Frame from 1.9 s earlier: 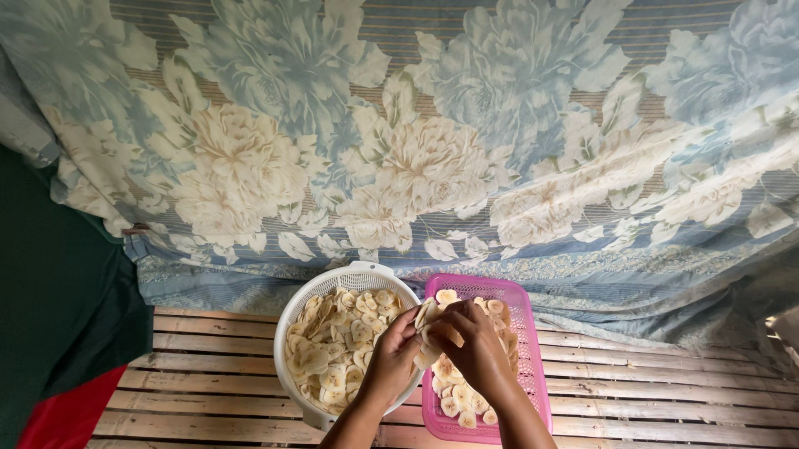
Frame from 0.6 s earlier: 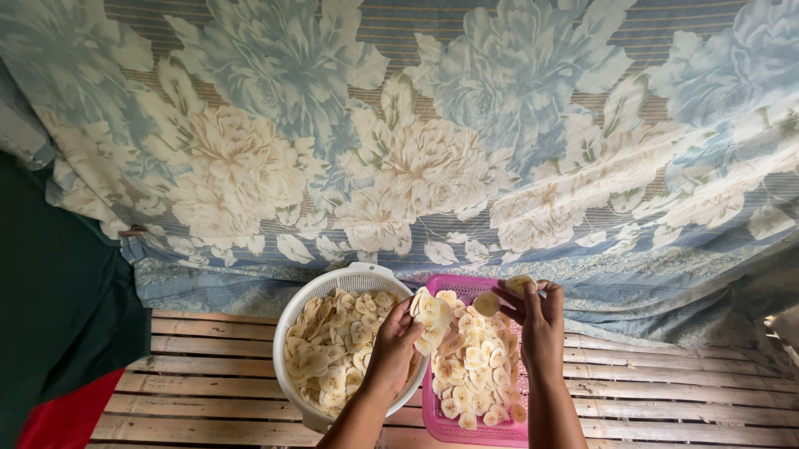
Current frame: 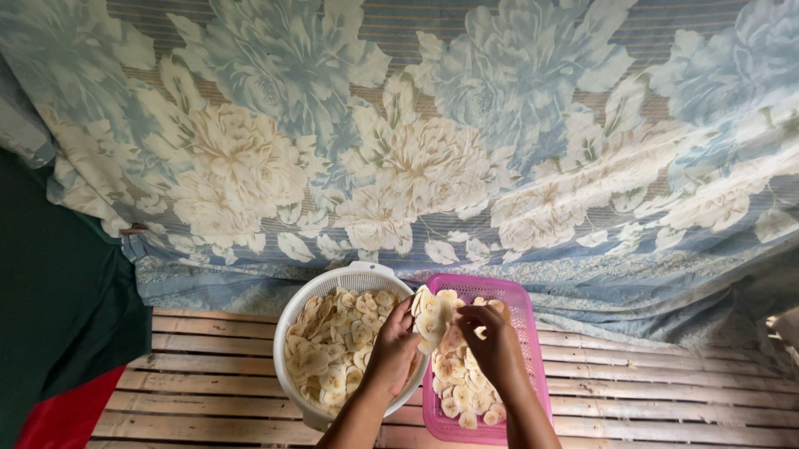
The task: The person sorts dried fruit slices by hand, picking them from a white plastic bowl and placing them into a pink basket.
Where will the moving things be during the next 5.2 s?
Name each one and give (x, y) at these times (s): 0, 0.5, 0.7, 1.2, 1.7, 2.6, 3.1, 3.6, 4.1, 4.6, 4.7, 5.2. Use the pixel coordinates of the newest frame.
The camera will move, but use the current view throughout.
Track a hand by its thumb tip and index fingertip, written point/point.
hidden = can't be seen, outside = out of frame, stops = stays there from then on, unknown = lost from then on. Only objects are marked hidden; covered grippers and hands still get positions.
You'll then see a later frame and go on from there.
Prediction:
bunch of banana slices: (432, 317) (425, 311) (428, 317) (436, 307) (416, 307) (429, 316) (439, 308) (425, 313) (432, 318) (409, 306) (410, 306) (395, 303)
banana slice: hidden (430, 326) (453, 308) hidden hidden hidden hidden hidden hidden hidden hidden hidden
left hand: (420, 338)/(420, 297) (422, 334)/(418, 294) (422, 339)/(419, 296) (427, 334)/(421, 295) (407, 318)/(404, 295) (417, 319)/(415, 298) (428, 324)/(426, 301) (417, 318)/(409, 295) (434, 330)/(431, 309) (398, 309)/(396, 289) (396, 307)/(397, 290) (383, 307)/(384, 293)
right hand: (460, 324)/(459, 309) (441, 335)/(436, 322) (469, 314)/(468, 310) (435, 335)/(443, 329) (475, 313)/(472, 301) (487, 304)/(487, 289) (440, 329)/(446, 317) (484, 314)/(492, 297) (445, 322)/(448, 303) (482, 303)/(480, 297) (460, 310)/(459, 305) (411, 324)/(420, 320)

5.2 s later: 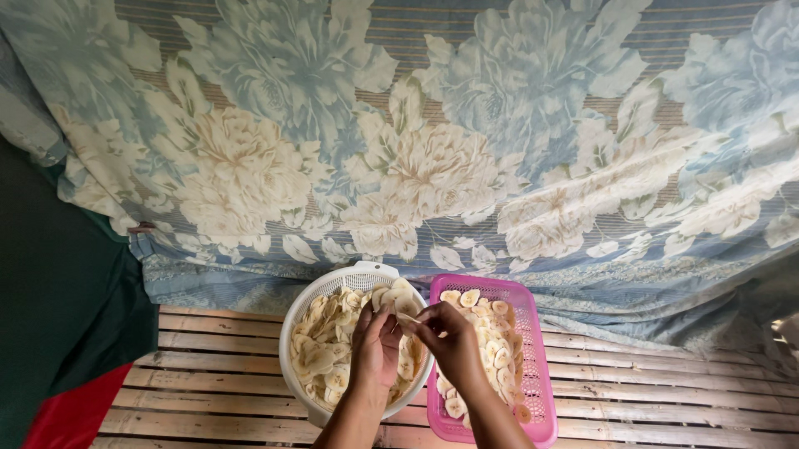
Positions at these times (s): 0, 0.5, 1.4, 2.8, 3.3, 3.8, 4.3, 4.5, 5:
bunch of banana slices: (396, 303) (403, 300) (404, 302) (406, 298) (440, 318) (431, 311) (421, 311) (442, 324) (432, 330)
left hand: (383, 308)/(385, 293) (398, 308)/(394, 297) (397, 306)/(389, 300) (402, 308)/(399, 292) (433, 324)/(435, 314) (419, 315)/(426, 307) (416, 318)/(420, 310) (434, 329)/(438, 320) (427, 332)/(429, 325)
right hand: (412, 325)/(421, 321) (428, 313)/(432, 307) (467, 307)/(468, 304) (476, 308)/(475, 306) (464, 312)/(458, 307) (463, 310)/(465, 301) (488, 311)/(482, 312) (467, 318)/(463, 314) (494, 305)/(485, 304)

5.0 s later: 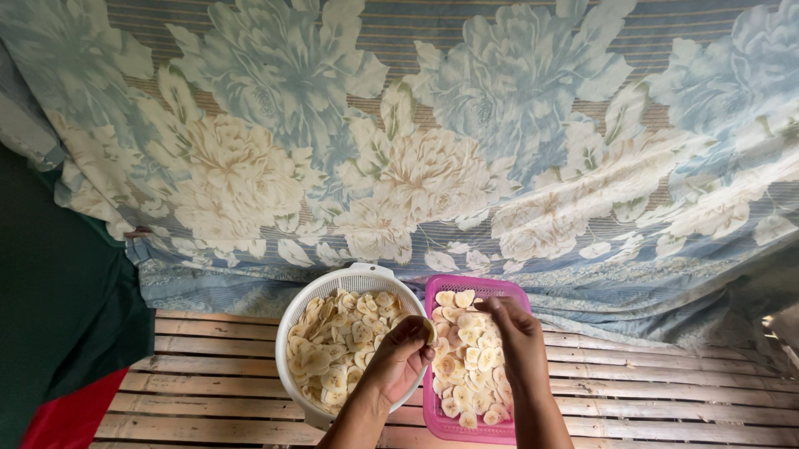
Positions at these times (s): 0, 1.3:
right hand: (489, 306)/(480, 306) (437, 343)/(438, 325)

